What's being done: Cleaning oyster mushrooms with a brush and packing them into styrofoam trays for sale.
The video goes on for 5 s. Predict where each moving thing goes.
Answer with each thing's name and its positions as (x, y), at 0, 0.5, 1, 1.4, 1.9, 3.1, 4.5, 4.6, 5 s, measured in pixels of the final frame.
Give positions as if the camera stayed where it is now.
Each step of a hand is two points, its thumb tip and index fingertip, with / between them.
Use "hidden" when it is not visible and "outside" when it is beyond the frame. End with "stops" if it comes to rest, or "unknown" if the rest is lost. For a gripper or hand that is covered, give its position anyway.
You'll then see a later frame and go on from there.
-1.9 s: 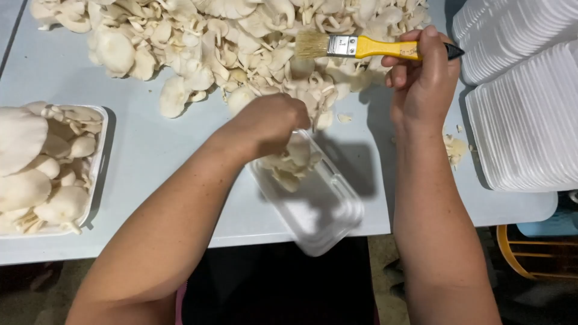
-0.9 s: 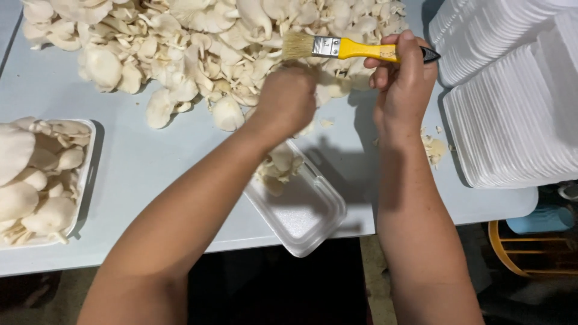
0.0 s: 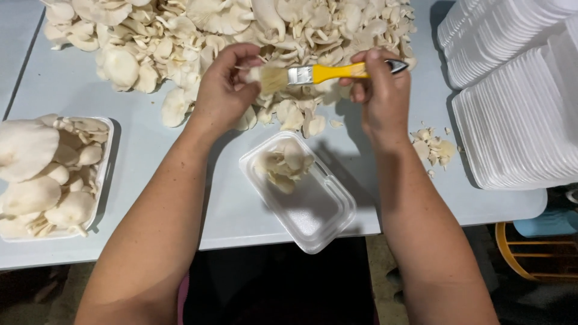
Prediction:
yellow-handled paintbrush: (331, 73) (339, 65) (340, 64) (348, 61) (350, 61) (330, 74) (313, 79) stops
small round-capped oyster mushroom: (256, 78) (256, 84) (261, 90) (262, 114) (255, 166) stops
left hand: (258, 89)/(258, 52) (241, 86)/(252, 76) (243, 90)/(246, 94) (247, 122)/(260, 91) (270, 180)/(262, 156) (230, 97)/(243, 102) (229, 122)/(235, 120) (241, 118)/(245, 112) (231, 94)/(242, 82)
right hand: (370, 52)/(354, 62) (381, 48)/(363, 57) (384, 46)/(364, 55) (391, 44)/(372, 55) (391, 41)/(373, 52) (363, 51)/(348, 63) (343, 61)/(333, 68) (342, 60)/(331, 68) (347, 60)/(335, 66)

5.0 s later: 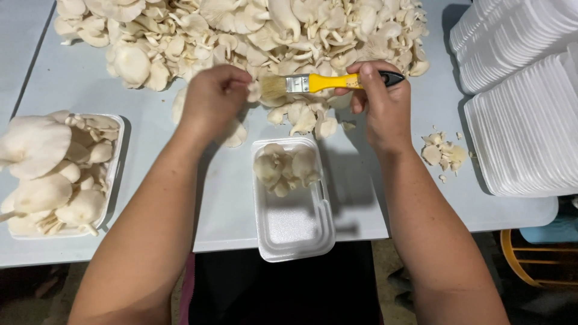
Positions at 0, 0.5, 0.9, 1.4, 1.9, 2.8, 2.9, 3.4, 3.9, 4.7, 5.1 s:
yellow-handled paintbrush: (330, 82) (321, 85) (325, 85) (327, 82) (341, 72) (342, 73) (342, 73) (323, 86) (329, 82) (344, 76) (348, 73)
tiny round oyster mushroom: (253, 91) (244, 90) (244, 84) (250, 90) (263, 107) hidden hidden hidden hidden hidden hidden
small cream oyster mushroom: (276, 116) (276, 116) (276, 116) (276, 116) (276, 116) (266, 102) (265, 100) (259, 92) (257, 92) (263, 85) hidden
left hand: (245, 95)/(256, 84) (234, 91)/(242, 80) (238, 86)/(245, 73) (248, 97)/(253, 93) (269, 116)/(275, 110) (279, 128)/(286, 122) (278, 124)/(284, 123) (252, 85)/(253, 83) (244, 85)/(247, 85) (243, 86)/(254, 85) (283, 147)/(286, 152)
right hand: (366, 65)/(353, 71) (357, 69)/(341, 76) (353, 69)/(341, 76) (360, 67)/(348, 74) (381, 57)/(365, 65) (381, 57)/(365, 66) (379, 57)/(364, 66) (356, 68)/(342, 76) (367, 67)/(353, 74) (380, 58)/(365, 67) (387, 55)/(370, 66)

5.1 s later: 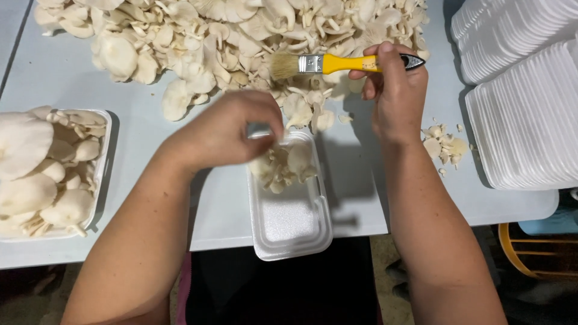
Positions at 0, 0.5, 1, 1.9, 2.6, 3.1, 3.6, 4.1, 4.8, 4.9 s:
yellow-handled paintbrush: (344, 63) (343, 64) (343, 65) (330, 67) (323, 72) (320, 69) (322, 70) (330, 69) (347, 60) (356, 54)
flat-capped oyster mushroom: hidden hidden hidden (258, 88) (248, 82) (251, 88) (252, 93) (253, 69) hidden hidden
left hand: (277, 143)/(280, 147) (230, 78)/(243, 75) (241, 80)/(253, 85) (241, 82)/(251, 81) (235, 74)/(231, 64) (236, 78)/(236, 71) (239, 81)/(238, 76) (243, 80)/(236, 76) (278, 105)/(272, 113) (280, 108)/(278, 112)
right hand: (385, 44)/(368, 55) (385, 45)/(365, 57) (381, 47)/(367, 57) (372, 53)/(354, 59) (360, 56)/(348, 64) (363, 57)/(346, 60) (363, 55)/(345, 59) (368, 52)/(351, 59) (387, 44)/(369, 53) (398, 38)/(379, 48)

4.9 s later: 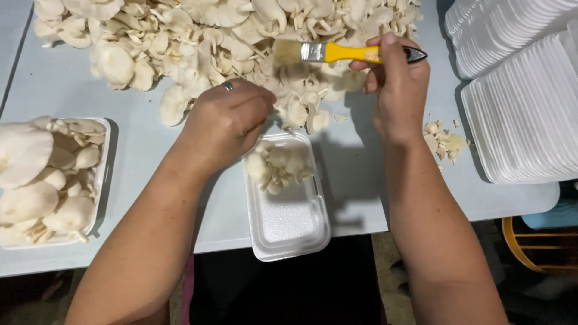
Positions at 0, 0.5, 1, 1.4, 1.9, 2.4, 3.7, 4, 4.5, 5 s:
yellow-handled paintbrush: (347, 53) (343, 57) (341, 60) (344, 56) (342, 58) (342, 59) (319, 73) (326, 70) (325, 70) (333, 63)
thin oyster mushroom piece: hidden hidden hidden hidden hidden hidden (238, 83) (234, 78) (238, 83) (249, 90)
left hand: (273, 109)/(271, 114) (306, 170)/(298, 183) (303, 222)/(296, 225) (281, 194)/(278, 188) (274, 207)/(269, 216) (284, 229)/(281, 222) (240, 79)/(230, 84) (240, 85)/(233, 77) (241, 86)/(235, 78) (253, 100)/(245, 88)
right hand: (387, 36)/(369, 46) (384, 37)/(366, 48) (379, 39)/(363, 51) (385, 36)/(367, 46) (382, 38)/(365, 49) (380, 39)/(364, 50) (359, 53)/(342, 61) (361, 49)/(347, 59) (359, 50)/(345, 60) (370, 44)/(355, 54)

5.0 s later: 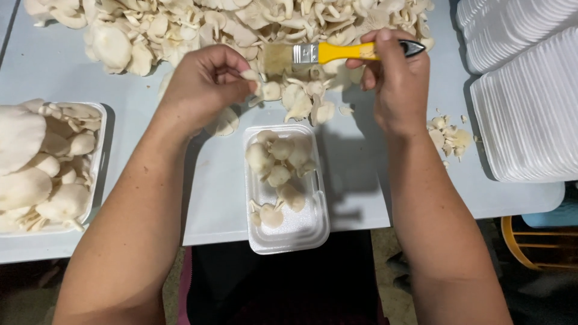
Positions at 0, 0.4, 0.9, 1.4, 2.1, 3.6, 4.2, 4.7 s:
yellow-handled paintbrush: (341, 52) (336, 55) (345, 48) (342, 52) (333, 59) (320, 63) (347, 48) (346, 51)
small cream oyster mushroom: hidden hidden hidden hidden hidden (245, 72) (263, 86) hidden
left hand: (256, 89)/(248, 76) (248, 75)/(239, 69) (262, 93)/(260, 86) (308, 183)/(308, 185) (215, 86)/(223, 81) (237, 78)/(251, 75) (245, 81)/(262, 78) (279, 189)/(295, 203)
right hand: (382, 32)/(365, 43) (376, 37)/(362, 46) (388, 29)/(371, 40) (385, 31)/(367, 43) (371, 40)/(357, 49) (359, 46)/(343, 54) (390, 30)/(377, 37) (388, 29)/(370, 42)

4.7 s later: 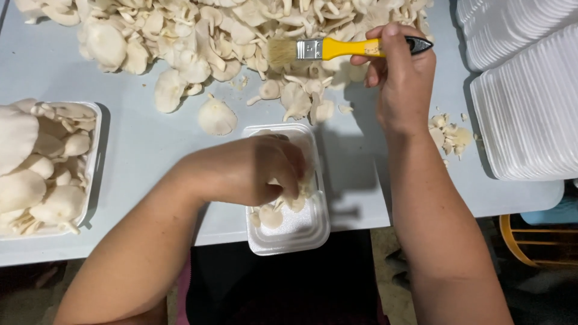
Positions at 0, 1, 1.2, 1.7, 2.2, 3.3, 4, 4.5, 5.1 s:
yellow-handled paintbrush: (346, 48) (344, 51) (344, 50) (344, 51) (345, 50) (345, 50) (340, 54) (340, 54) (331, 57)
flat-capped oyster mushroom: (270, 216) (258, 186) (259, 187) (261, 190) stops
long-stemmed oyster mushroom: (269, 90) (269, 90) (269, 90) (269, 90) (269, 90) (269, 90) (261, 82) (250, 72) (249, 74)
left hand: (279, 189)/(296, 203) (238, 184)/(223, 193) (253, 176)/(254, 194) (278, 214)/(280, 213) (245, 196)/(249, 190) (251, 94)/(264, 100) (257, 75)/(252, 75) (245, 65)/(239, 61) (250, 82)/(259, 64)
right hand: (390, 26)/(370, 38) (388, 26)/(369, 39) (388, 27)/(371, 39) (386, 27)/(370, 39) (387, 26)/(370, 38) (387, 27)/(371, 38) (381, 30)/(363, 42) (376, 33)/(366, 42) (374, 35)/(358, 44)

